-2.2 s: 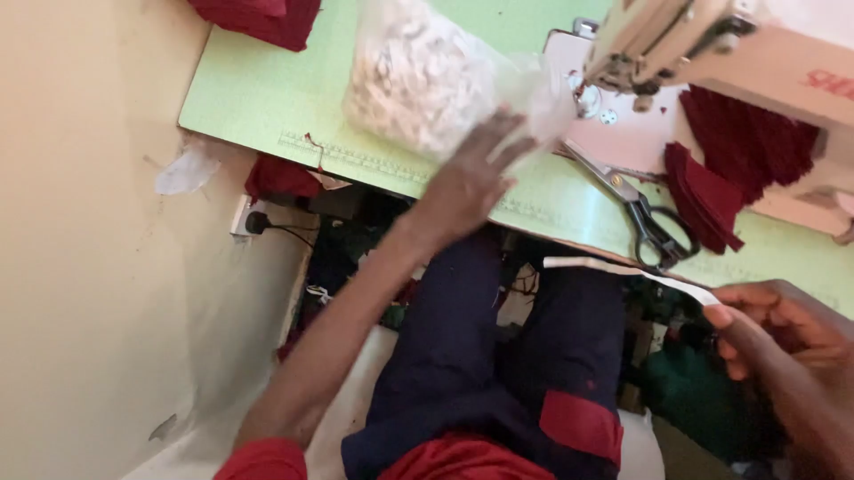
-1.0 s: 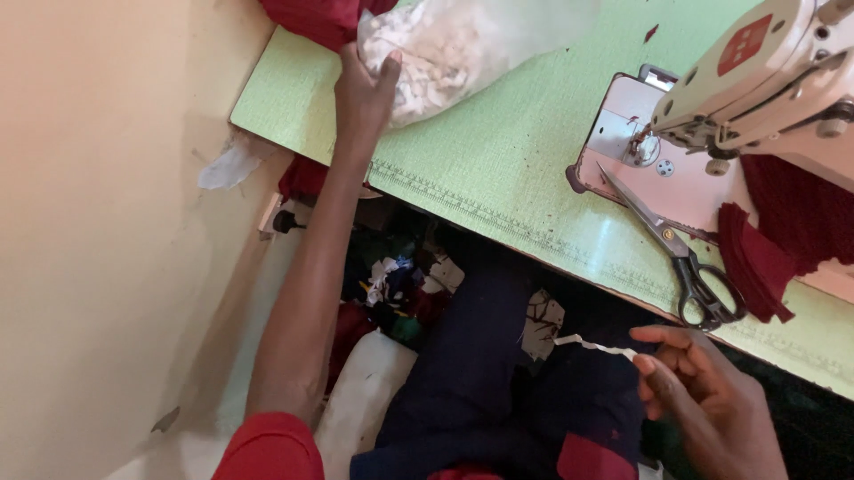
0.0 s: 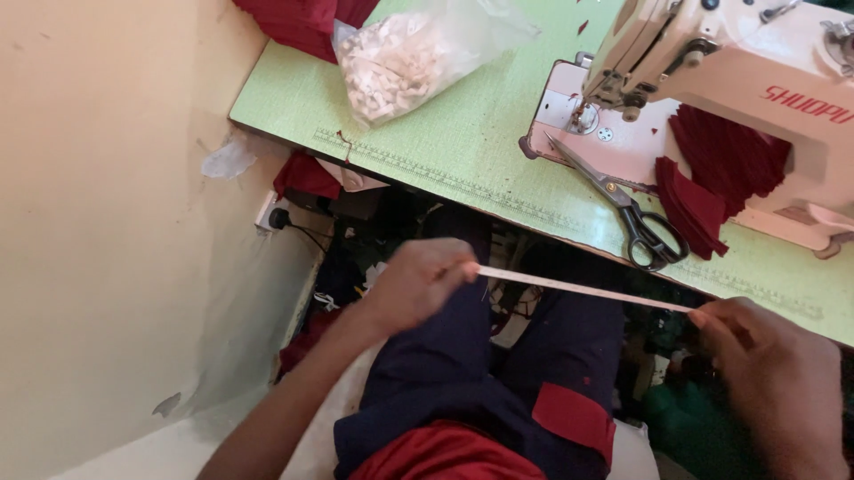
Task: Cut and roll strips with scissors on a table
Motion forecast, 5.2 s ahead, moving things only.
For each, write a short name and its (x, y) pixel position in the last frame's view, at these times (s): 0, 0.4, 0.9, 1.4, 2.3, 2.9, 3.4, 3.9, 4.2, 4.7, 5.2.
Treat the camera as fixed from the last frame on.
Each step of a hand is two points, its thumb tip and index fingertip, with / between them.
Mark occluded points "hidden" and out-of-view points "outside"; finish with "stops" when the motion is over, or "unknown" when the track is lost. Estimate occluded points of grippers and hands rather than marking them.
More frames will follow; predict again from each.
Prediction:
clear plastic bag of white labels: (407, 60) (407, 60) (407, 60) (407, 60) (407, 60) (407, 60) (407, 60) (407, 60) (402, 43) (484, 86) (484, 86)
short white label strip: (584, 289) (566, 255) (562, 247) (547, 286) (571, 248) (593, 235) (589, 225) (465, 167) (440, 145) (604, 228) (590, 218)
black-handled tailor scissors: (617, 196) (617, 196) (617, 196) (617, 196) (625, 213) (604, 354) (602, 319) (628, 328) (597, 320) (661, 318) (654, 365)
left hand: (477, 265)/(468, 281) (440, 218)/(438, 241) (436, 217)/(448, 232) (514, 267)/(517, 242) (565, 243)/(574, 249) (579, 228)/(582, 239) (581, 219)/(577, 232) (473, 92)/(482, 88) (453, 65)/(457, 60) (600, 230)/(601, 233) (582, 218)/(577, 232)
right hand: (701, 320)/(703, 321) (708, 294)/(710, 313) (711, 282)/(699, 288) (629, 291)/(616, 289) (651, 275)/(656, 244) (581, 409)/(580, 431) (599, 369)/(582, 388) (617, 380)/(606, 404) (585, 375)/(583, 398) (645, 375)/(643, 393) (685, 433)/(711, 446)

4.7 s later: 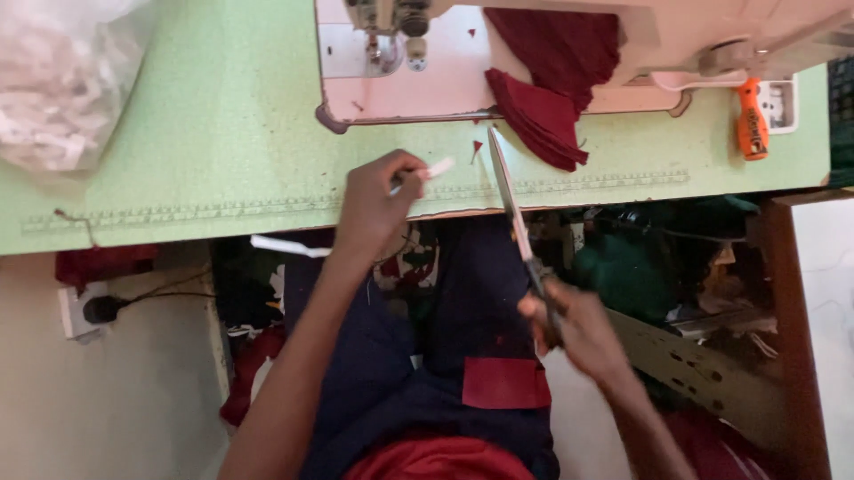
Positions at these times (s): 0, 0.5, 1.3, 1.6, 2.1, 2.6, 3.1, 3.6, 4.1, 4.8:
short white label strip: (430, 171) (410, 166) (438, 167) (439, 167) (432, 159) (426, 166) stops
black-handled tailor scissors: (522, 240) (533, 287) (478, 261) (481, 257) (478, 266) (481, 254) (473, 269) (471, 253) (470, 260) (479, 249)
left hand: (426, 175)/(430, 177) (399, 171)/(404, 187) (420, 168)/(432, 176) (429, 166)/(433, 175) (418, 162)/(429, 171) (409, 170)/(419, 178) (407, 155)/(417, 166) (415, 162)/(421, 172) (413, 155)/(422, 168) (406, 160)/(412, 174)
right hand: (526, 304)/(531, 320) (578, 337)/(602, 336) (483, 328)/(492, 338) (485, 324)/(497, 337) (490, 329)/(490, 340) (485, 315)/(498, 329) (485, 327)/(488, 344) (474, 315)/(488, 326) (479, 318)/(484, 334) (480, 313)/(503, 327)

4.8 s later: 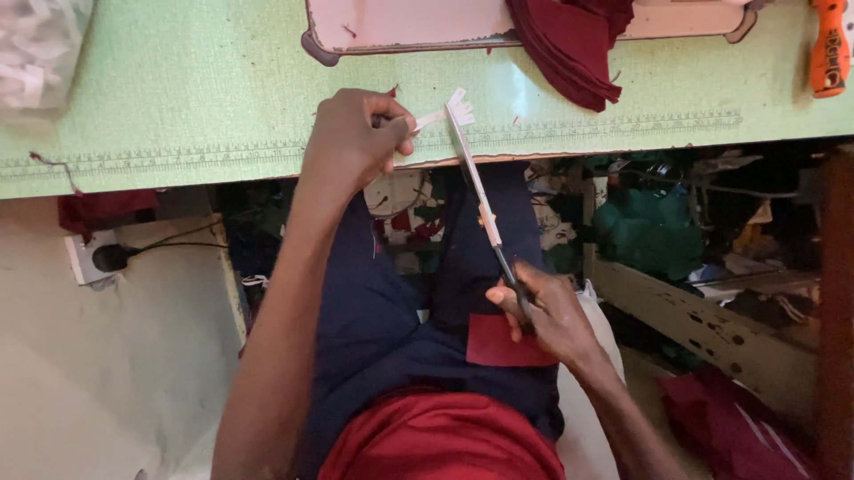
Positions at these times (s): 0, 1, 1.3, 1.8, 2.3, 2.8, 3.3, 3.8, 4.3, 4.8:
left hand: (407, 120)/(415, 136) (407, 107)/(417, 123) (424, 112)/(433, 125) (409, 108)/(419, 121) (426, 117)/(426, 124) (419, 111)/(428, 122) (407, 115)/(409, 128) (416, 114)/(428, 125) (412, 107)/(420, 119) (415, 124)/(418, 132)
right hand: (488, 293)/(513, 308) (496, 299)/(489, 308) (484, 292)/(497, 305) (498, 298)/(493, 310) (487, 291)/(502, 306) (486, 295)/(493, 310) (490, 291)/(506, 310) (482, 294)/(494, 308) (489, 297)/(490, 310) (484, 290)/(500, 304)

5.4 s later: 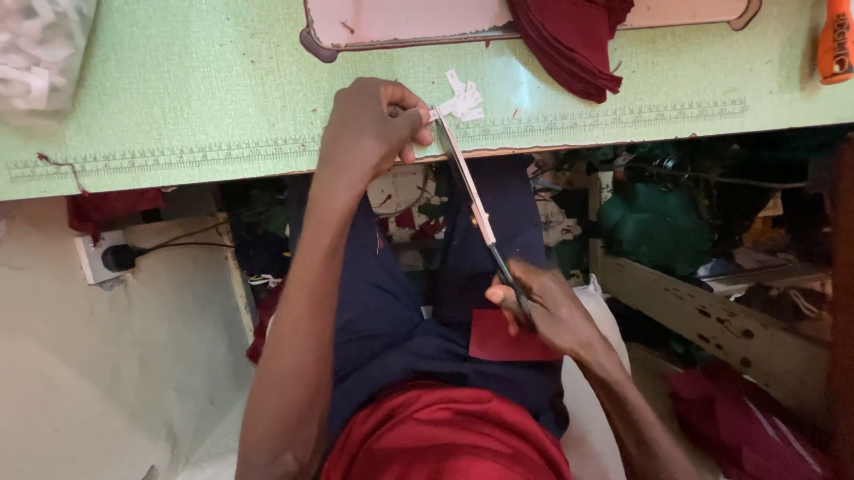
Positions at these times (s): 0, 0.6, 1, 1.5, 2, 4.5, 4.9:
clear plastic bag of white labels: (40, 59) (40, 59) (40, 59) (40, 59) outside hidden hidden
black-handled tailor scissors: (483, 223) (515, 218) (550, 221) (513, 105) outside stops
roll of white label tape: hidden hidden hidden hidden outside outside (316, 118)
left hand: (423, 112)/(429, 122) (427, 99)/(444, 100) (412, 63)/(428, 33) (284, 120)/(294, 100) outside outside (298, 111)/(328, 112)
right hand: (488, 288)/(500, 302) (508, 292)/(508, 304) (528, 293)/(526, 308) (528, 164)/(564, 179) (496, 153)/(507, 127) unknown

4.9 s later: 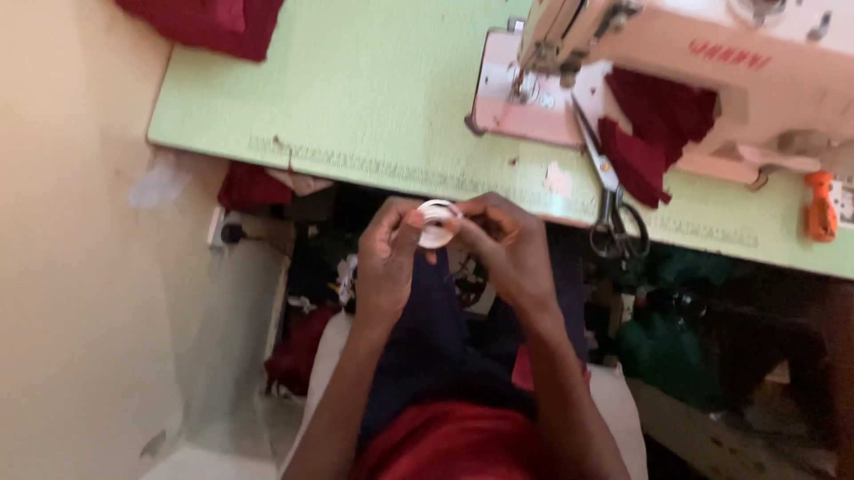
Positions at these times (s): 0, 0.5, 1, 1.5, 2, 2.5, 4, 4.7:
roll of white label tape: (435, 223) (439, 245) (357, 258) (399, 251) (301, 100) (324, 62) (353, 85) (341, 84)
left hand: (417, 213)/(430, 217) (449, 253)/(449, 261) (371, 253)/(365, 261) (406, 255)/(392, 259) (299, 94)/(308, 67) (534, 232)/(531, 228) (423, 235)/(394, 247) (558, 264)/(536, 282)
right hand: (448, 221)/(453, 207) (623, 230)/(621, 231) (745, 305)/(753, 286) (514, 261)/(505, 280) (640, 350)/(627, 359) (508, 236)/(489, 268) (620, 325)/(607, 328) (647, 327)/(627, 332)

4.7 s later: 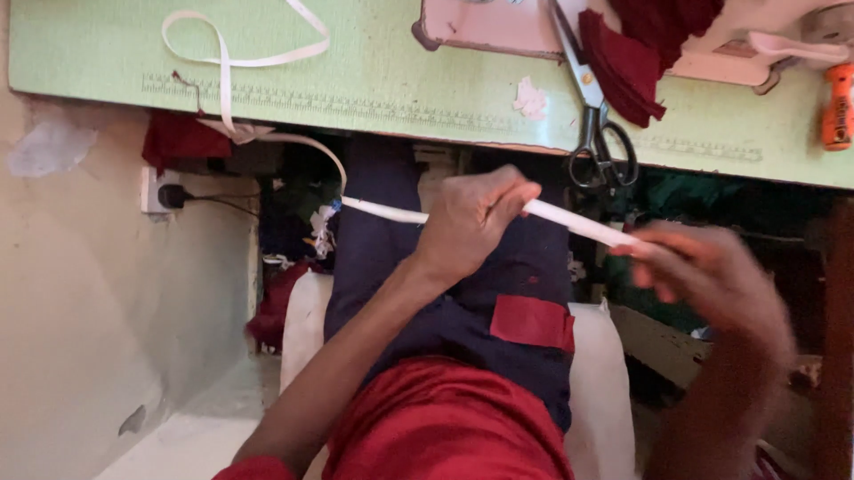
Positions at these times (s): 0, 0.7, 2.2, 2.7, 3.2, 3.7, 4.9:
black-handled tailor scissors: (590, 85) (590, 85) (590, 85) (590, 85) (590, 85) (590, 85) (549, 241)
left hand: (532, 191)/(510, 214) (487, 185)/(484, 207) outside (471, 130)/(446, 151) outside (559, 153)/(572, 130) (487, 123)/(493, 136)
right hand: (634, 252)/(613, 259) (607, 184)/(606, 179) (613, 295)/(592, 284) (547, 214)/(543, 205) (596, 205)/(584, 201) (546, 177)/(535, 175) (542, 318)/(542, 333)

